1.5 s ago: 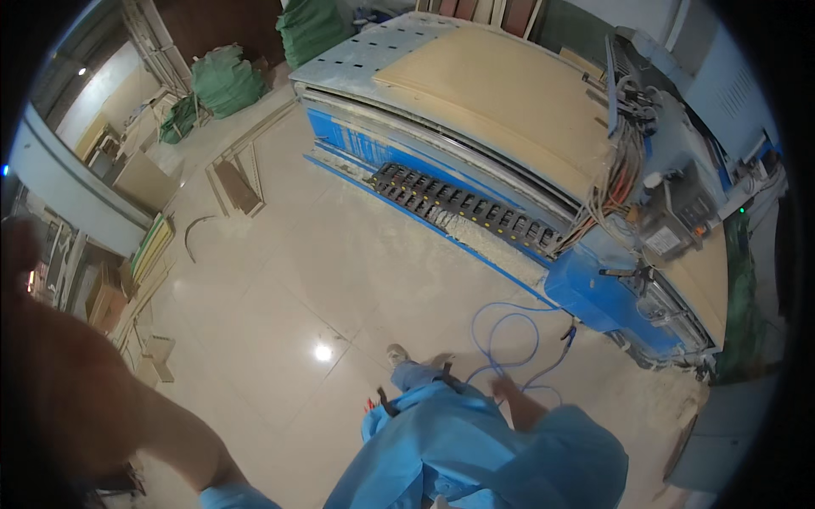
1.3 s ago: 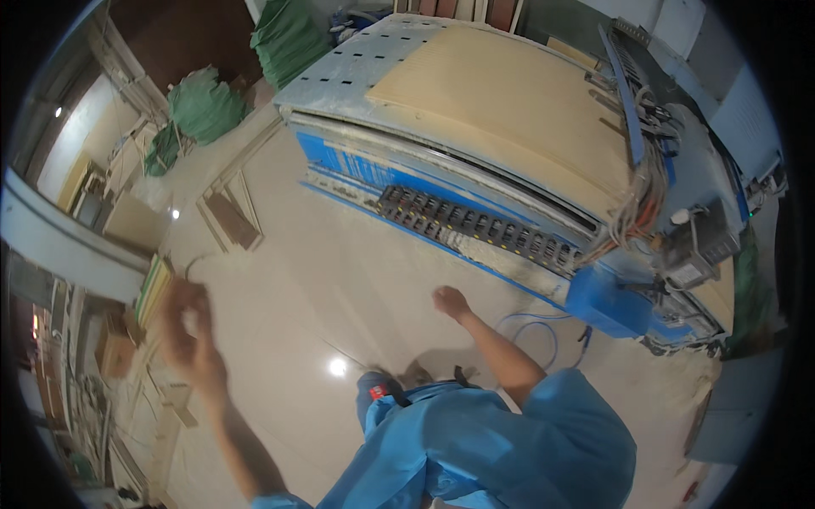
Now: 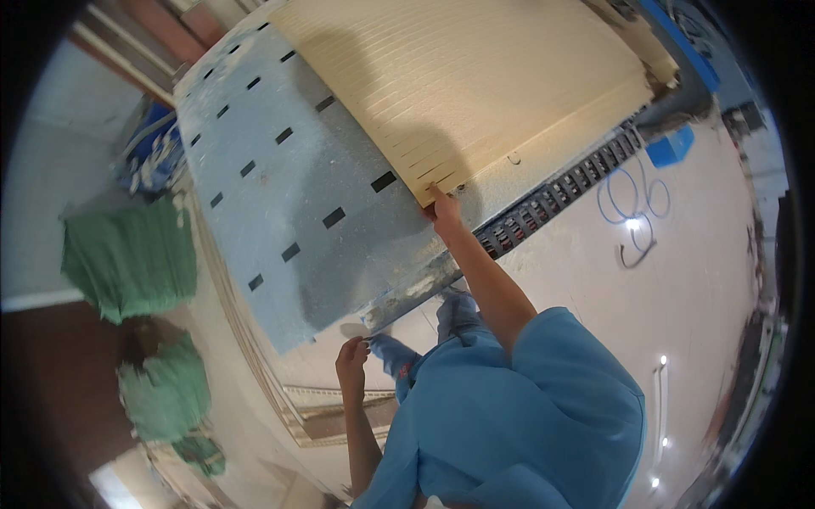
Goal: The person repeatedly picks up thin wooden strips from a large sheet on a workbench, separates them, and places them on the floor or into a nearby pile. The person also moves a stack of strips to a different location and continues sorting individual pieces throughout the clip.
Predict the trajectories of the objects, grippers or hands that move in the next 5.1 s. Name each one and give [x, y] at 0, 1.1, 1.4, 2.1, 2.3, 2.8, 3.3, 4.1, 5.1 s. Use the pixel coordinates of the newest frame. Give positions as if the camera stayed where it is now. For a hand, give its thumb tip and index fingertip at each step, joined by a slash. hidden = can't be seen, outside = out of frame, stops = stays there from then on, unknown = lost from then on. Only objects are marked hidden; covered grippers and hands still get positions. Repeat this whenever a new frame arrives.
large slotted wooden sheet: [465, 70] [458, 42] [464, 42] [459, 46] [463, 42] [457, 57] [453, 50] [448, 58] [438, 31]
wide slotted wooden strip: [554, 130] [536, 124] [533, 127] [512, 127] [507, 133] [511, 135] [516, 125] [512, 132] [480, 158]
left hand: [362, 345]/[361, 338] [270, 274]/[278, 274] [316, 138]/[325, 143] [355, 68]/[357, 74] [357, 66]/[357, 71] [361, 67]/[364, 68] [353, 70]/[355, 73] [447, 180]/[464, 165] [410, 197]/[416, 192]
right hand: [434, 181]/[430, 187] [445, 176]/[446, 184] [447, 180]/[442, 189] [457, 177]/[455, 184] [457, 175]/[452, 182] [452, 183]/[449, 188] [450, 177]/[444, 186] [436, 195]/[445, 204] [310, 280]/[323, 274]

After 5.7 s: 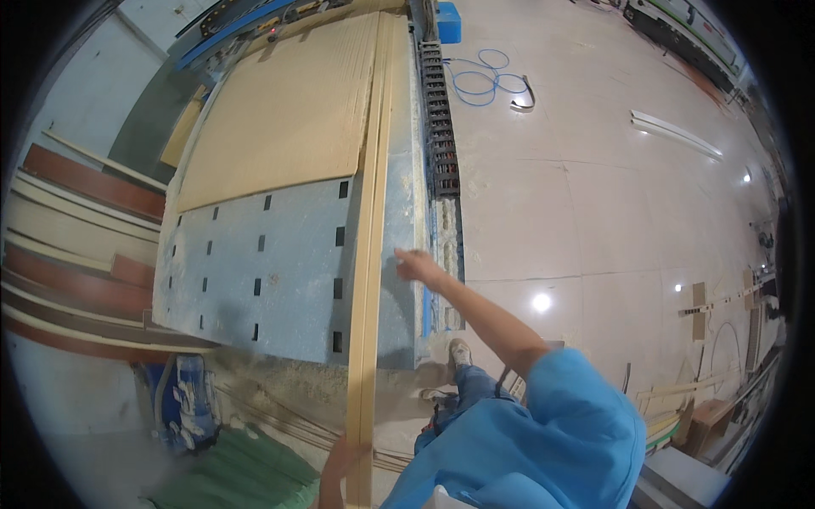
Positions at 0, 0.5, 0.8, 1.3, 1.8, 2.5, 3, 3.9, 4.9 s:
wide slotted wooden strip: [372, 223] [370, 319] [379, 473] [453, 490] outside [543, 487] [580, 457] [633, 415] [735, 395]
left hand: [371, 447]/[367, 439] outside [390, 466]/[361, 465] [459, 490]/[446, 489] outside [525, 495]/[520, 490] [556, 473]/[552, 468] [634, 412]/[628, 414] [646, 345]/[641, 337]
right hand: [396, 250]/[399, 260] [366, 319]/[360, 324] [385, 423]/[375, 431] [472, 334]/[432, 349] [469, 366]/[451, 372] [538, 434]/[513, 438] [563, 361]/[539, 365] [460, 405]/[445, 425] [566, 330]/[557, 332]

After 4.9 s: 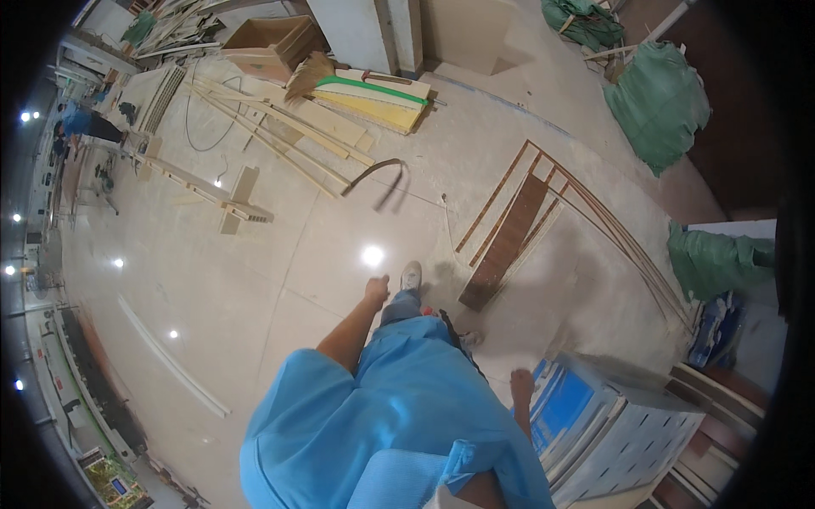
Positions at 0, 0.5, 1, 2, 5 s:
large slotted wooden sheet: [637, 495] [637, 495] [637, 495] [637, 495] outside
left hand: [387, 273]/[388, 283] [479, 260]/[479, 265] [498, 337]/[488, 333] [561, 394]/[556, 388] unknown
right hand: [511, 374]/[516, 372] [494, 378]/[492, 376] [426, 410]/[421, 408] [493, 440]/[490, 435] [562, 498]/[562, 493]

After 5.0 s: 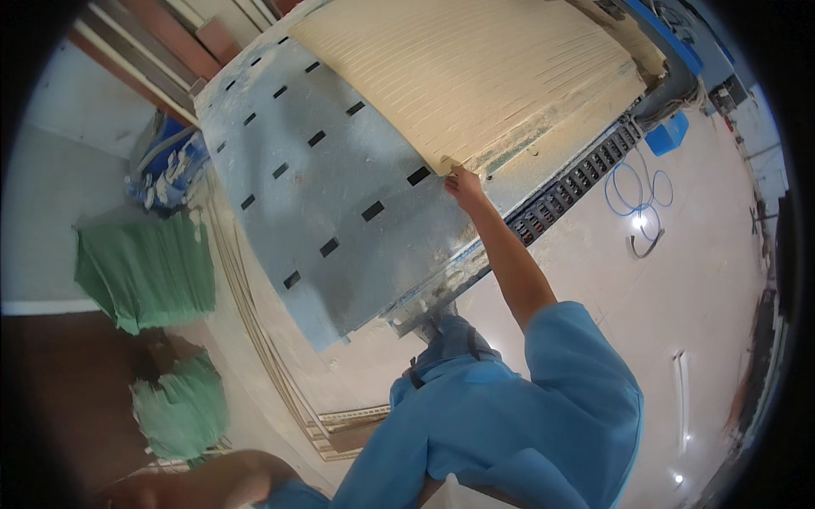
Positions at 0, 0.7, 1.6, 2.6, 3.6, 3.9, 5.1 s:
large slotted wooden sheet: [478, 66] [471, 54] [448, 51] [446, 60] [487, 54] stops
thin wooden strip: hidden hidden hidden [542, 105] [552, 97] [545, 97] [530, 130]
left hand: outside/[109, 486] [336, 368]/[338, 367] [245, 288]/[249, 288] [371, 257]/[374, 258] [456, 138]/[448, 117] [465, 146]/[458, 119] [454, 147]/[453, 136]
right hand: [452, 165]/[448, 168] [441, 152]/[441, 156] [456, 152]/[459, 157] [466, 156]/[463, 162] [513, 120]/[511, 124] [514, 116]/[512, 123] [501, 147]/[496, 155]

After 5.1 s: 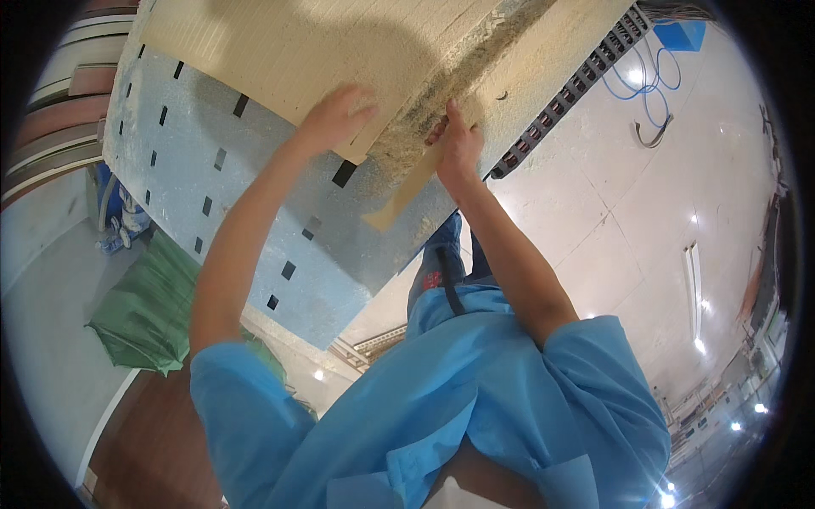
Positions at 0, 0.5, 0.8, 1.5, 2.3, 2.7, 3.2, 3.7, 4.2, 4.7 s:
thin wooden strip: [490, 64] [524, 88] [454, 166] [478, 243] [492, 302] [512, 346] [529, 391] [538, 409] [636, 266] [636, 266]
left hand: [379, 117]/[376, 92] [375, 310]/[363, 298] [364, 321]/[340, 303] [441, 349]/[427, 349] [494, 395]/[492, 393] [540, 377]/[537, 379] [555, 385]/[559, 385] [549, 388]/[556, 388] [507, 355]/[500, 359] [380, 190]/[367, 190]
right hand: [449, 101]/[444, 112] [508, 78]/[500, 80] [457, 141]/[446, 147] [557, 161]/[544, 164] [551, 232]/[544, 242] [492, 340]/[467, 328] [540, 312]/[537, 304] [542, 313]/[537, 304] [557, 228]/[556, 226] [465, 56]/[454, 60]

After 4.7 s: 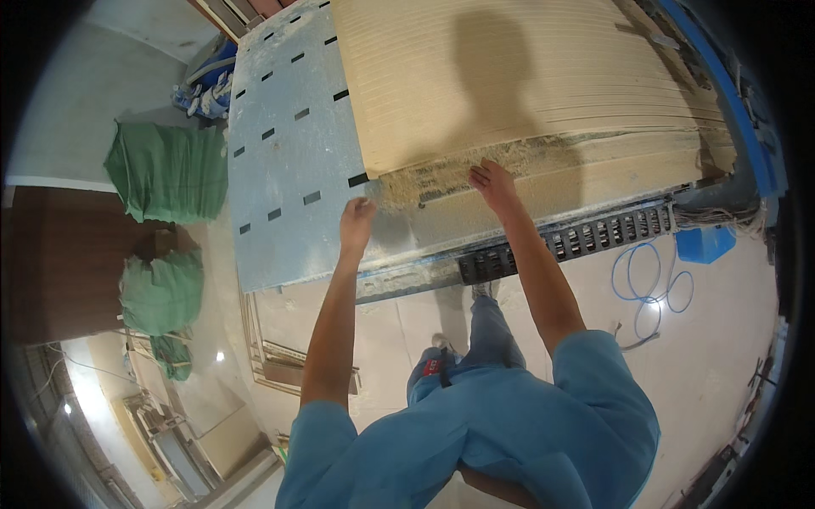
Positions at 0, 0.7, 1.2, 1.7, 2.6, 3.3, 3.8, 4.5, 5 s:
thin wooden strip: [548, 134] [529, 136] [531, 134] [523, 128] [492, 191] [326, 351] [288, 444] [373, 496] [430, 465]
left hand: [370, 206]/[364, 204] [369, 140]/[372, 146] [406, 144]/[410, 121] [409, 158]/[436, 130] [255, 263]/[254, 254] [285, 353]/[294, 346] [255, 465]/[254, 456] [432, 491]/[420, 488] [438, 484]/[434, 473]
right hand: [487, 161]/[482, 163] [478, 143]/[472, 146] [482, 137]/[480, 141] [481, 125]/[471, 131] [528, 175]/[521, 175] [375, 360]/[368, 348] [416, 392]/[416, 377] [276, 446]/[264, 450] [366, 462]/[351, 463]

